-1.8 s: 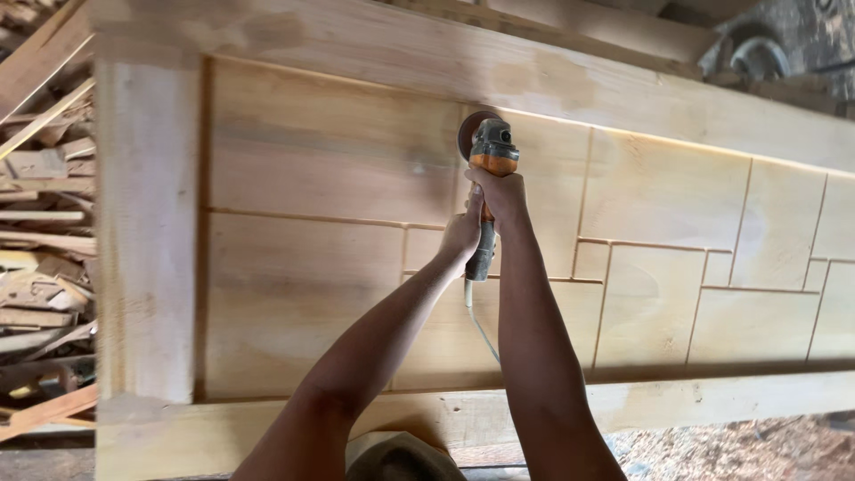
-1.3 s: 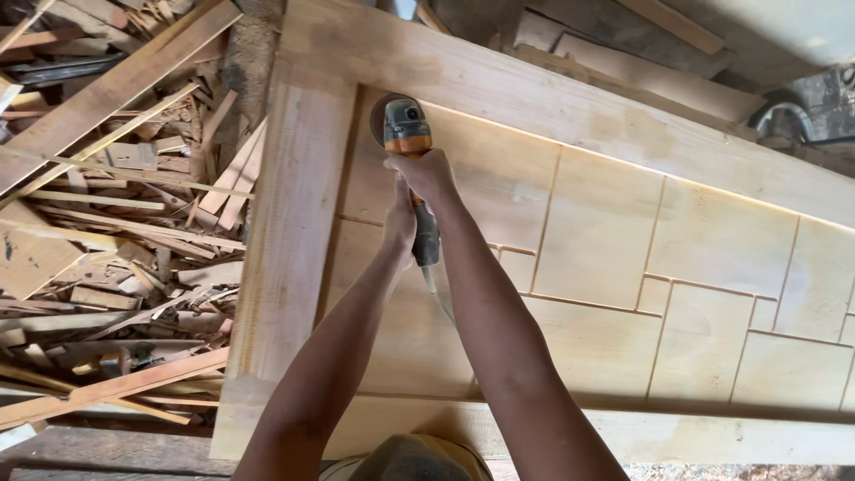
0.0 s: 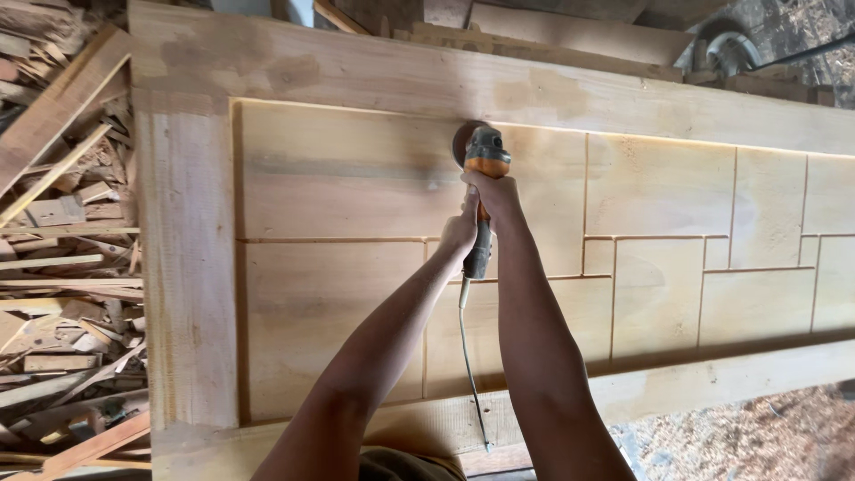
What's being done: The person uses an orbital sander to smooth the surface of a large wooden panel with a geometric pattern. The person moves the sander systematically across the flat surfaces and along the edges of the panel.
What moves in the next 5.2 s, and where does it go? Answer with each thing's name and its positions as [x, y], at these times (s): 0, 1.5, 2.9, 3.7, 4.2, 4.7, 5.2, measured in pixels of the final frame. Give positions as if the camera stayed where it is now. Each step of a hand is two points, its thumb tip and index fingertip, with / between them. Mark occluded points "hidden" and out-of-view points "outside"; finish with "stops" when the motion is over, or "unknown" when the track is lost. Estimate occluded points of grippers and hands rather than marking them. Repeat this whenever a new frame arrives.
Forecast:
orange and grey corded sander: [484, 187] [486, 186] [451, 180] [403, 218] [450, 224] [451, 216] [322, 214]
left hand: [473, 188]/[486, 229] [477, 189]/[494, 226] [440, 190]/[467, 223] [389, 236]/[415, 261] [441, 241]/[463, 266] [439, 225]/[462, 259] [308, 230]/[350, 255]
right hand: [464, 176]/[469, 179] [467, 178]/[475, 181] [430, 178]/[443, 178] [376, 219]/[390, 213] [429, 221]/[439, 219] [429, 210]/[436, 211] [296, 217]/[310, 215]

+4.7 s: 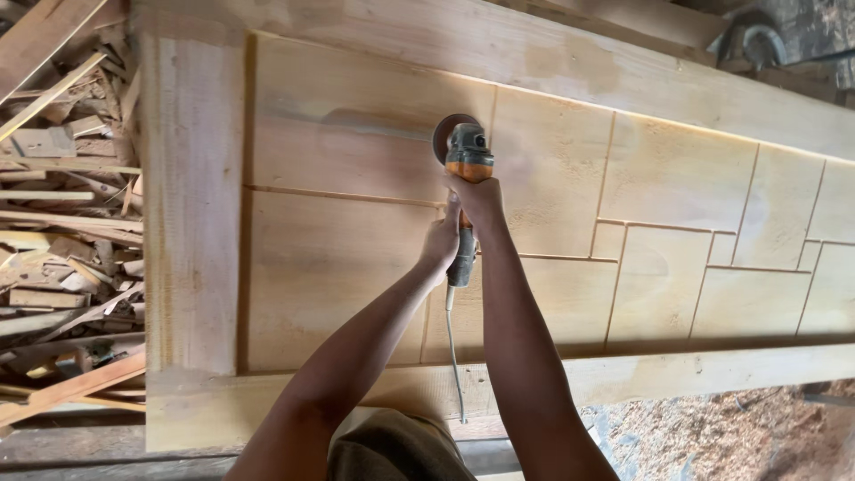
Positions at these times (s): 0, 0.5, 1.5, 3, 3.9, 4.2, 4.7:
orange and grey corded sander: [466, 187] [334, 171] [310, 244] [432, 205] [318, 210] [475, 240] [383, 235]
left hand: [454, 195]/[473, 233] [319, 186]/[360, 217] [306, 267]/[344, 278] [419, 218]/[436, 259] [307, 232]/[342, 251] [463, 255]/[471, 289] [367, 250]/[396, 280]
right hand: [445, 178]/[451, 180] [307, 171]/[322, 171] [276, 251]/[295, 250] [409, 199]/[420, 197] [294, 219]/[312, 210] [455, 234]/[462, 234] [360, 234]/[369, 229]

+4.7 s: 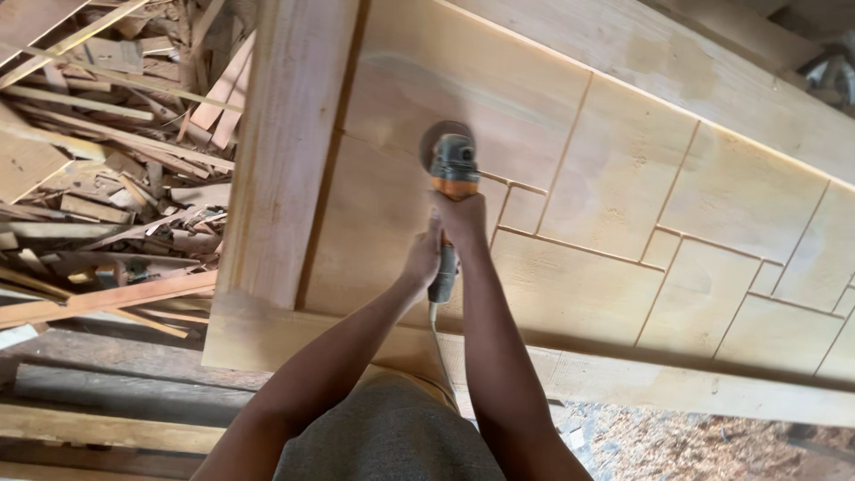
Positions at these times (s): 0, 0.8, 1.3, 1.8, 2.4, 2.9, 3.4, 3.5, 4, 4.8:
orange and grey corded sander: [452, 203] [369, 260] [381, 232] [380, 242] [395, 302] [488, 324] [386, 329] [375, 331] [345, 336] [457, 352]
left hand: [435, 216]/[454, 250] [357, 281]/[390, 293] [372, 252]/[406, 269] [371, 262]/[408, 284] [386, 323]/[413, 327] [478, 341]/[485, 363] [373, 344]/[394, 362] [358, 344]/[382, 362] [330, 353]/[360, 370] [441, 367]/[449, 383]
right hand: [431, 198]/[439, 196] [335, 262]/[349, 260] [351, 238]/[362, 233] [352, 245]/[367, 246] [368, 319]/[381, 312] [473, 320]/[477, 319] [363, 332]/[371, 339] [346, 332]/[354, 341] [320, 342]/[330, 346] [439, 344]/[443, 343]

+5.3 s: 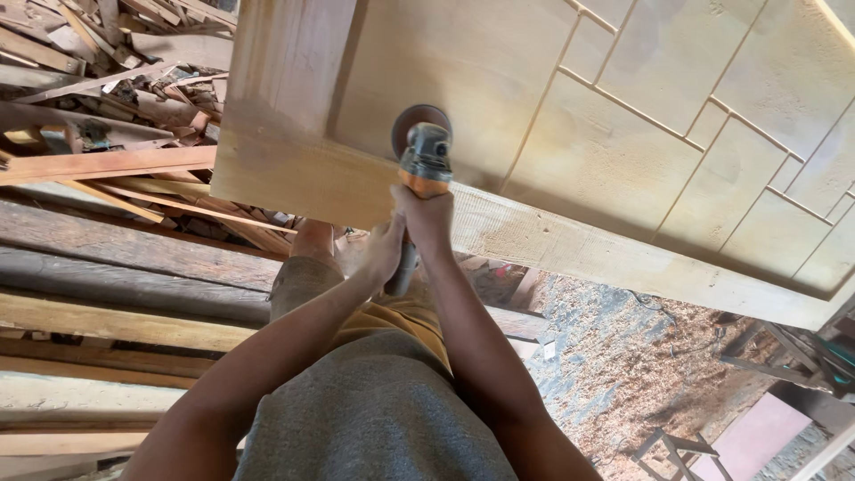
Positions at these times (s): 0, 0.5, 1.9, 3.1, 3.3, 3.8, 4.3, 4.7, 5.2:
orange and grey corded sander: [419, 195] [405, 189] [499, 220] [421, 124] [504, 147] [438, 98] [531, 131] [454, 69] [460, 125]
left hand: [400, 213]/[413, 239] [388, 211]/[406, 234] [482, 237]/[482, 259] [405, 154]/[425, 178] [491, 169]/[488, 202] [417, 120]/[436, 158] [513, 141]/[501, 185] [432, 86]/[444, 134] [442, 145]/[461, 174]
right hand: [396, 192]/[401, 193] [380, 188]/[390, 187] [481, 218]/[487, 213] [397, 126]/[406, 129] [485, 140]/[488, 140] [414, 91]/[421, 93] [510, 115]/[513, 119] [431, 57]/[435, 64] [438, 120]/[448, 120]

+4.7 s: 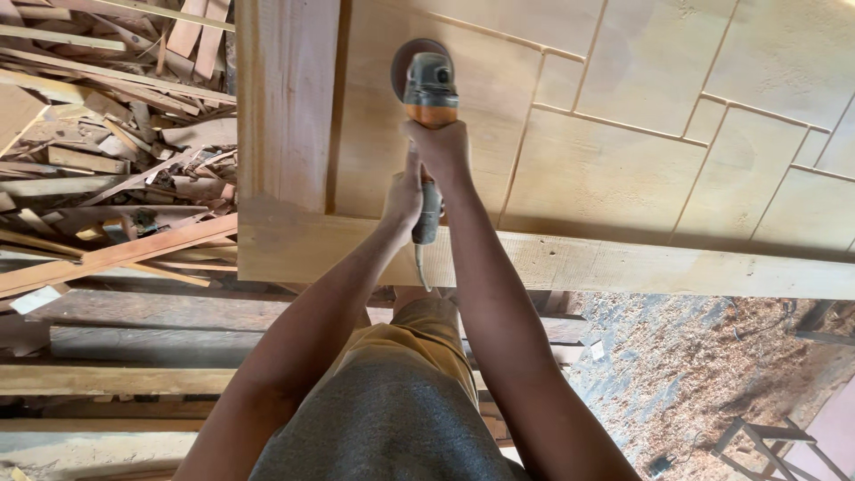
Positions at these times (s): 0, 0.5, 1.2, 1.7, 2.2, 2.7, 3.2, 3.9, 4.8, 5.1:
orange and grey corded sander: [430, 131] [448, 174] [420, 169] [569, 197] [507, 169] [510, 147] [473, 101] [424, 172] [512, 278] [531, 295]
left hand: [412, 150]/[433, 187] [433, 196]/[457, 216] [409, 194]/[434, 204] [547, 207]/[538, 243] [498, 193]/[510, 198] [498, 162]/[510, 195] [456, 116]/[474, 156] [407, 193]/[418, 207] [486, 285]/[497, 287] [519, 310]/[529, 311]
right hand: [406, 126]/[412, 129] [425, 176]/[436, 172] [407, 179]/[416, 177] [555, 184]/[553, 187] [492, 177]/[500, 171] [490, 143]/[494, 142] [447, 94]/[456, 96] [407, 178]/[418, 169] [511, 301]/[511, 292] [517, 310]/[521, 300]

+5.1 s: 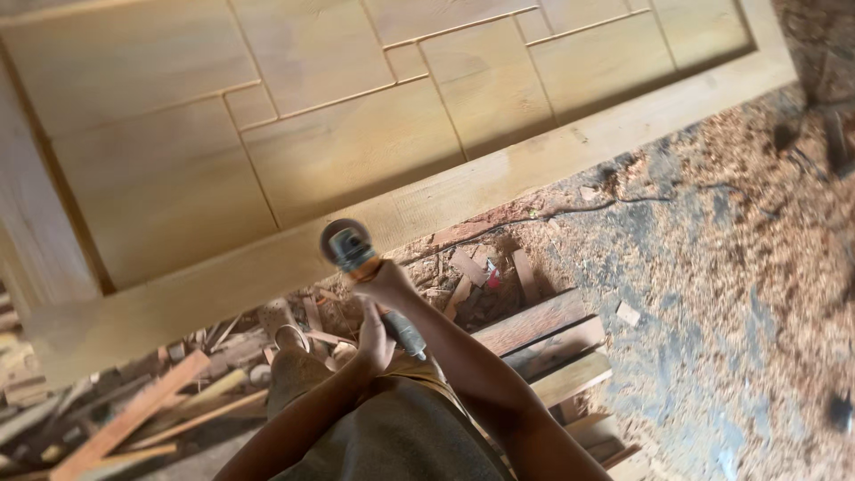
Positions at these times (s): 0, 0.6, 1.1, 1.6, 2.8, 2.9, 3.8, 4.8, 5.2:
orange and grey corded sander: [370, 278] [439, 258] [287, 290] [142, 343] [410, 248] [409, 243] [202, 308] [104, 337] [112, 339]
left hand: [364, 296]/[394, 296] [427, 270]/[453, 287] [277, 307]/[313, 321] [144, 368]/[187, 353] [395, 258]/[421, 284] [395, 254]/[420, 284] [184, 327]/[230, 341] [89, 357]/[140, 361] [92, 362]/[149, 366]
right hand: [357, 297]/[362, 287] [425, 262]/[428, 259] [272, 295]/[281, 292] [106, 367]/[122, 358] [393, 252]/[398, 247] [392, 247]/[396, 244] [188, 319]/[196, 317] [84, 352]/[102, 341] [85, 353]/[105, 343]

